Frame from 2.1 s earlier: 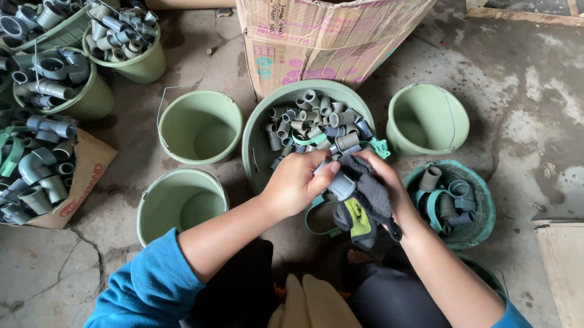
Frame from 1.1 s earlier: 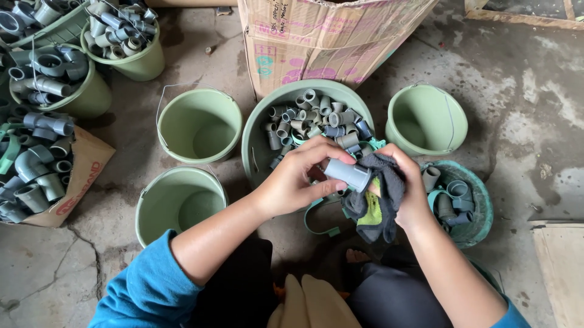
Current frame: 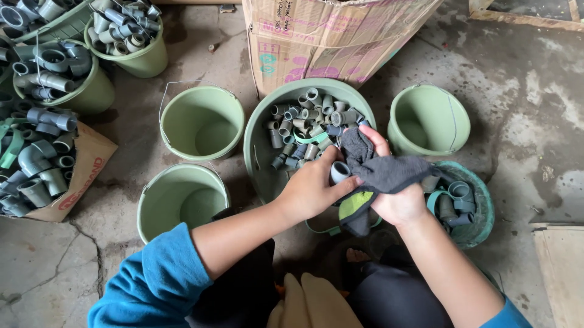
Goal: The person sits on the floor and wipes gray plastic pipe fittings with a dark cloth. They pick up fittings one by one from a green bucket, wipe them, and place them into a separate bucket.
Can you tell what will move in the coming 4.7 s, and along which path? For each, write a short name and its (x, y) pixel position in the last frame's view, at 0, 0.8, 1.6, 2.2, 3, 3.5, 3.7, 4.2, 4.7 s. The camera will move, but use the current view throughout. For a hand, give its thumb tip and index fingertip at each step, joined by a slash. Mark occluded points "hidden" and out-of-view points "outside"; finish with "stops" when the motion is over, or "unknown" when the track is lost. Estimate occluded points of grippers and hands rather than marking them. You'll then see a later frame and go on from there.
dark gray and lime cloth: (376, 176) (378, 195) (377, 195) (387, 202) (399, 183) (384, 186) (401, 192) (444, 252) (475, 231)
blue-gray pipe fitting: (340, 171) (349, 178) (352, 174) (338, 177) (371, 172) (364, 164) (356, 157) (412, 207) (466, 197)
left hand: (360, 182)/(341, 166) (351, 197)/(348, 163) (344, 172)/(345, 140) (331, 156)/(332, 172) (358, 187)/(361, 165) (343, 166)/(356, 166) (338, 150)/(354, 163) (404, 186)/(403, 222) (459, 197)/(455, 200)
right hand: (378, 160)/(363, 121) (367, 184)/(360, 147) (362, 181)/(365, 165) (382, 227)/(381, 187) (396, 136)/(371, 135) (390, 147)/(382, 148) (403, 164)/(400, 137) (433, 217)/(438, 198) (486, 206)/(490, 201)

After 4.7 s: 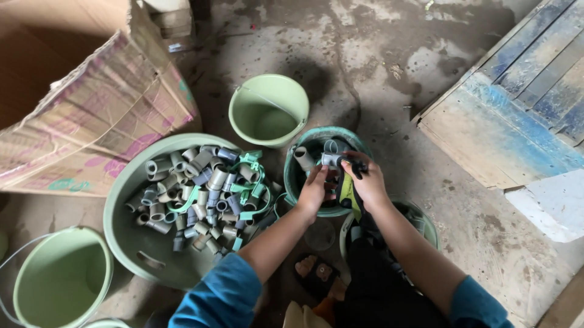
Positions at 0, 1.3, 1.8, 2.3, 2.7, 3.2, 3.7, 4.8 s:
dark gray and lime cloth: (350, 187) (291, 196) (232, 252) (242, 246) (245, 235) (238, 225) (170, 266) (189, 289)
olive-gray pipe fitting: hidden hidden hidden hidden hidden hidden (177, 269) (155, 291)
left hand: (323, 166)/(328, 166) (273, 185)/(269, 177) (217, 230)/(223, 225) (232, 191)/(217, 177) (233, 187)/(218, 175) (208, 193)/(192, 181) (184, 288)/(163, 263) (169, 292)/(153, 275)
right hand: (341, 161)/(345, 153) (269, 180)/(287, 173) (209, 255)/(219, 236) (229, 238)/(240, 226) (230, 229)/(242, 221) (219, 219)/(234, 207) (150, 258)/(138, 230) (205, 279)/(152, 240)

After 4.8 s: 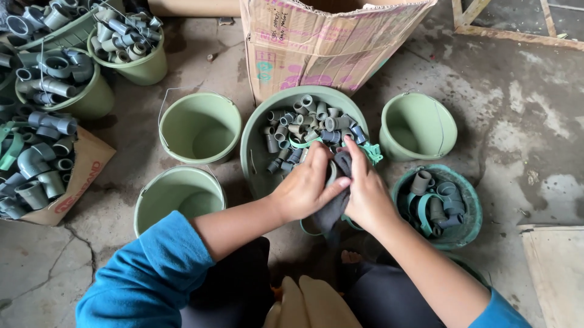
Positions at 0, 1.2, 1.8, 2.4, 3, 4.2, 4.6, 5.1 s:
dark gray and lime cloth: (336, 191) (346, 181) (356, 175) (377, 235) (336, 183) (359, 183) (367, 190) (382, 178)
olive-gray pipe fitting: (329, 173) (321, 160) (328, 158) (338, 209) (324, 166) (350, 134) (349, 169) (348, 154)
left hand: (345, 180)/(332, 163) (335, 162)/(332, 152) (344, 172)/(338, 143) (340, 231)/(340, 201) (321, 152)/(328, 169) (343, 149)/(333, 130) (351, 182)/(353, 157) (326, 142)/(343, 127)
right hand: (344, 195)/(350, 140) (347, 202)/(350, 146) (342, 182)/(354, 143) (355, 237)/(340, 202) (337, 170)/(334, 155) (347, 154)/(362, 150) (360, 151)/(370, 145) (416, 141)/(380, 143)

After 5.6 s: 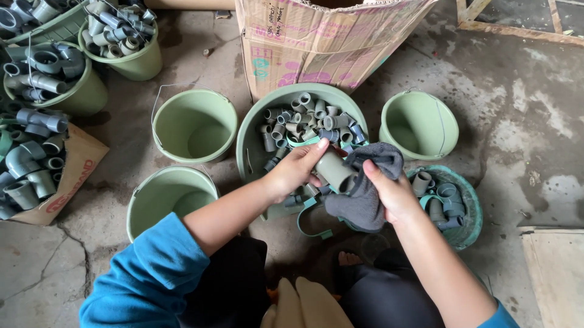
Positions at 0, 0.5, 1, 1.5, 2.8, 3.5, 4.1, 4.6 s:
dark gray and lime cloth: (367, 187) (374, 173) (354, 177) (366, 193) (377, 212) (362, 184) (364, 176) (352, 185)
olive-gray pipe fitting: (335, 170) (319, 170) (327, 178) (342, 186) (365, 163) (336, 157) (335, 162) (320, 176)
left hand: (328, 140)/(341, 156) (332, 160)/(325, 160) (336, 192)/(334, 159) (335, 200)/(344, 171) (362, 175)/(358, 176) (335, 166)/(331, 142) (338, 168)/(325, 148) (316, 150)/(317, 166)
right hand: (356, 162)/(359, 157) (391, 145)/(380, 145) (334, 186)/(349, 146) (363, 163)/(364, 151) (384, 156)/(360, 161) (376, 149)/(368, 143) (354, 175)/(359, 168) (353, 193)/(356, 182)

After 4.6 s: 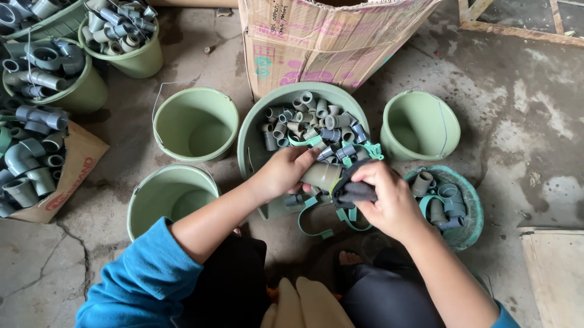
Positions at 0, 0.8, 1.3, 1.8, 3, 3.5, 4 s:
dark gray and lime cloth: (354, 184) (359, 180) (352, 185) (391, 167) (357, 193) (361, 192) (381, 195)
olive-gray pipe fitting: (322, 175) (329, 164) (318, 151) (322, 149) (324, 177) (328, 167) (314, 168)
left hand: (318, 148)/(319, 165) (329, 155)/(324, 150) (324, 157)/(319, 151) (328, 167)/(326, 134) (333, 194)/(334, 167) (333, 184)/(339, 154) (311, 140)/(323, 158)
right hand: (355, 192)/(359, 181) (353, 184)/(375, 162) (354, 182)/(369, 159) (389, 174)/(424, 142) (356, 183)/(376, 167) (359, 175)/(380, 168) (395, 191)/(396, 161)

